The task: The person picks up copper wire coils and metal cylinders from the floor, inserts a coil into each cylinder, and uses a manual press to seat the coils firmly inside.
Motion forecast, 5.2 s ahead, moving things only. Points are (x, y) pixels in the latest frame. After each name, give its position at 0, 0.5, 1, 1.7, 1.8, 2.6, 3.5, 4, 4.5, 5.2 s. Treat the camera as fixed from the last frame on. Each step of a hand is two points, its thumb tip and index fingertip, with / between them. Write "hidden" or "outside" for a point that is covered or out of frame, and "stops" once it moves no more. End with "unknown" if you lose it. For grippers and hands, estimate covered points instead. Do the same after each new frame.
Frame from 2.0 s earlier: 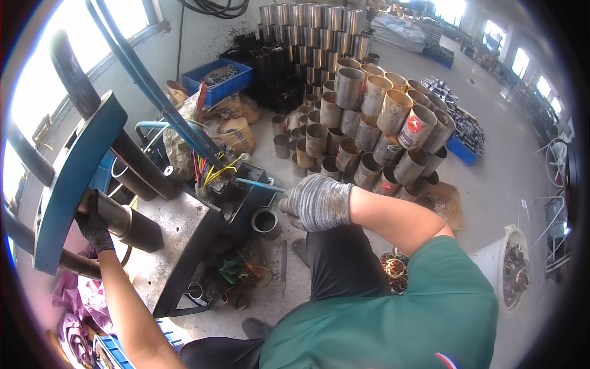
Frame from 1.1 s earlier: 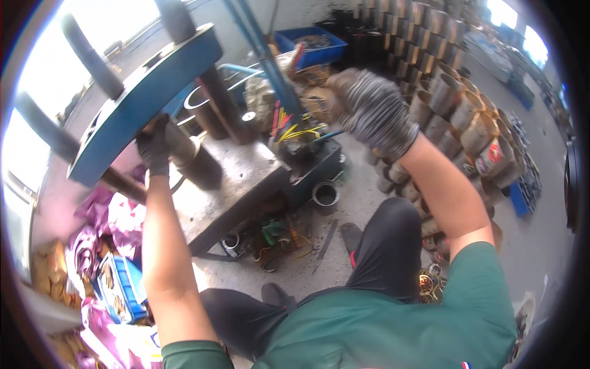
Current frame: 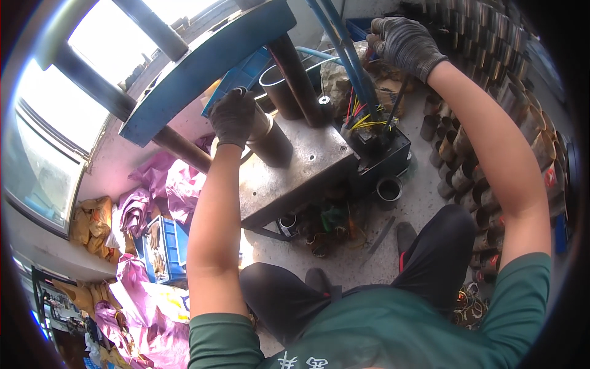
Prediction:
press lever with ball knob: (402, 90) (405, 94) (406, 97) (413, 143) (428, 147) stops
empty thin metal casing: (255, 120) (255, 114) (240, 107) (240, 177) (241, 174) (283, 190) (292, 190) (308, 192) (396, 189) (481, 250)
left hand: (250, 95)/(244, 98) (253, 97)/(239, 92) (237, 95)/(231, 95) (257, 179)/(247, 185) (259, 174)/(246, 179) (260, 185)/(293, 168) (330, 202)/(284, 169) (348, 210)/(303, 170) (345, 222)/(344, 195) (333, 232)/(338, 215)
right hand: (371, 34)/(377, 31) (377, 39)/(383, 33) (384, 46)/(390, 42) (406, 175)/(401, 159) (369, 203)/(359, 189) (336, 200)/(325, 170) (344, 182)/(333, 169) (339, 180)/(334, 172) (395, 179)/(393, 175) (486, 249)/(484, 250)

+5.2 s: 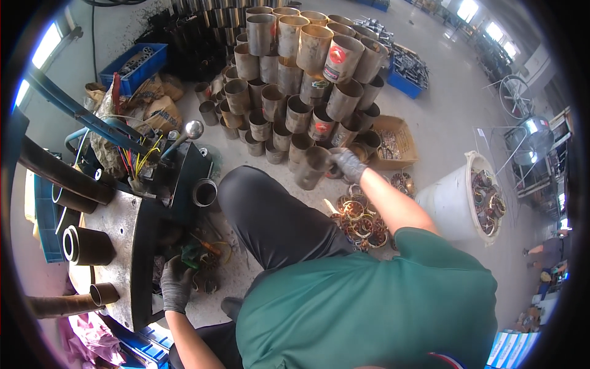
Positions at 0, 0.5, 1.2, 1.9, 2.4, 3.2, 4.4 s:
empty thin metal casing: (313, 168) (375, 135) (365, 139) stops
wide thick steel sleeve: (91, 246) (91, 246) (91, 246) (91, 246) (94, 251) (107, 240) (108, 229)
narrow thick steel sleeve: (71, 244) (71, 244) (71, 244) (71, 244) (72, 237) (112, 216) (132, 211)
left hand: (190, 272)/(180, 257) (190, 274)/(181, 260) (192, 271)/(182, 256) (145, 257)/(133, 249) (102, 272)/(101, 269) (98, 263)/(99, 255) (121, 233)/(101, 226)
right hand: (326, 159)/(325, 161) (385, 136)/(386, 140) (371, 145)/(367, 151) (109, 259)/(91, 244) (84, 270)/(68, 255) (117, 246)/(96, 220) (120, 211)/(121, 209)

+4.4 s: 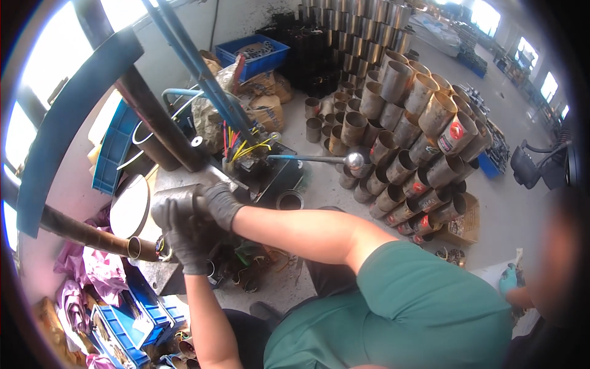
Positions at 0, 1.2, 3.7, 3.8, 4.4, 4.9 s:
wide thick steel sleeve: (175, 205) (140, 222) (142, 214) stops
narrow thick steel sleeve: (205, 196) (190, 189) (182, 191) stops
copper wire coil: (165, 247) (165, 247) (328, 180) (341, 180) (437, 248) (445, 265)
left hand: (192, 216)/(173, 200) (137, 227)/(125, 223) (181, 259)/(177, 254) (181, 259)/(178, 255) (209, 264)/(206, 258) (215, 282)/(212, 273)
right hand: (194, 192)/(194, 190) (196, 199)/(173, 175) (331, 177)/(328, 177) (344, 178)/(340, 177) (436, 244)/(438, 241) (444, 260)/(451, 253)

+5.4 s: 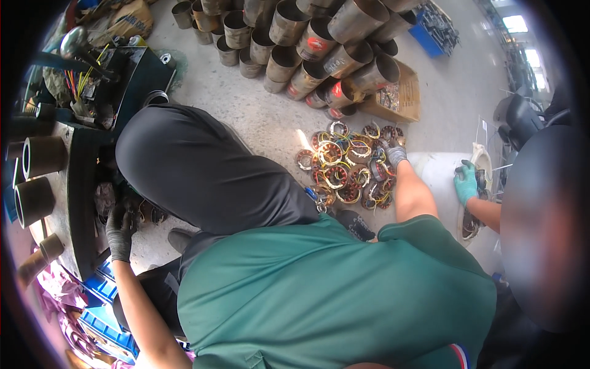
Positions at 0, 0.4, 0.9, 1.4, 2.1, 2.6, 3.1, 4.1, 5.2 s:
metal casing with coil inside: hidden hidden hidden hidden (209, 286) (214, 291) (124, 346) (92, 209) (60, 245)
left hand: (127, 215)/(124, 206) (96, 210)/(90, 194) (78, 194)/(72, 184) (58, 295)/(53, 296) (223, 283)/(215, 295) (219, 285)/(221, 291) (138, 366)/(124, 352) (78, 229)/(82, 191) (76, 225)/(47, 264)
right hand: (383, 149)/(390, 144) (365, 137)/(369, 134) (131, 93)/(132, 84) (129, 135)/(128, 131) (127, 106)/(126, 106) (128, 104)/(127, 105) (87, 198)/(74, 208) (69, 238)/(56, 215) (75, 193)/(59, 194)

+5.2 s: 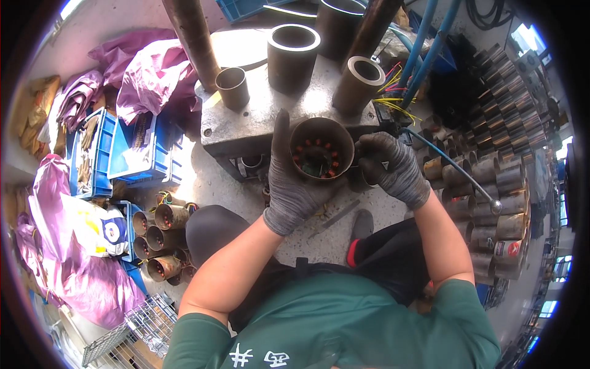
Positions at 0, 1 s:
left hand: (343, 173)/(278, 112) (348, 185)/(289, 116)
right hand: (366, 164)/(362, 142) (370, 158)/(377, 138)

